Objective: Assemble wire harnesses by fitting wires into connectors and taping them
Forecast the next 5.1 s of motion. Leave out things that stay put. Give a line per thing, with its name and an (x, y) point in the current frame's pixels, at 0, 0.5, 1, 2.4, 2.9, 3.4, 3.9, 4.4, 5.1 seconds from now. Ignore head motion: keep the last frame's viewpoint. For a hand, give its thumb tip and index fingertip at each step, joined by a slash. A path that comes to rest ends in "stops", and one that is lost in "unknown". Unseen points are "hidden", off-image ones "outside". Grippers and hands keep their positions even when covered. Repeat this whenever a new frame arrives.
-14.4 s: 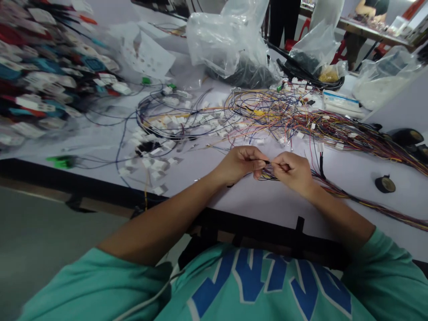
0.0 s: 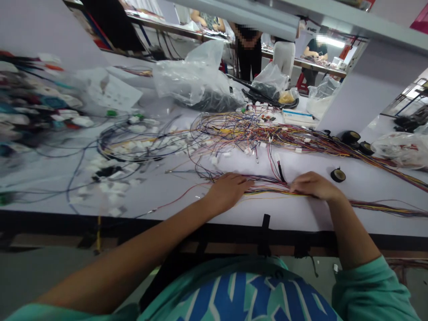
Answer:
multicolored wire harness with black taped branch: (281, 187) (281, 189) (279, 189) (281, 199) (286, 193) (287, 190) stops
left hand: (243, 188)/(253, 185) (240, 191)/(251, 186) (236, 185)/(244, 184) (257, 201)/(257, 206) (266, 204)/(275, 206) (265, 216)/(271, 208) (266, 208)/(271, 193) (266, 206)/(271, 194) (266, 211)/(269, 202)
right hand: (295, 185)/(294, 191) (309, 171)/(306, 176) (318, 163)/(314, 169) (293, 198)/(288, 198) (293, 193)/(294, 186) (290, 188)/(291, 181) (290, 185)/(291, 179) (292, 185)/(291, 178) (289, 185)/(288, 180)

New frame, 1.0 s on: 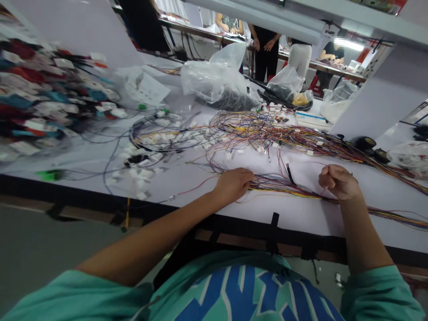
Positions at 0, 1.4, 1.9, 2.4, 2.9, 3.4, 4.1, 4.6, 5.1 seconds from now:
multicolored wire harness with black taped branch: (289, 189) (291, 199) (297, 194) (296, 192) (296, 191) (297, 191) (295, 190) (297, 188) (299, 187)
left hand: (247, 181)/(255, 182) (270, 199)/(269, 204) (276, 202)/(284, 206) (274, 214)/(279, 207) (276, 206)/(281, 193) (275, 205)/(280, 194) (275, 210)/(278, 202) (276, 219)/(281, 219) (277, 207)/(282, 209)
right hand: (331, 167)/(326, 172) (302, 200)/(297, 199) (303, 195)/(304, 188) (300, 189)/(301, 182) (300, 187)/(301, 181) (302, 187)/(302, 180) (299, 186)/(298, 182) (300, 184)/(299, 180) (301, 182)/(300, 179)

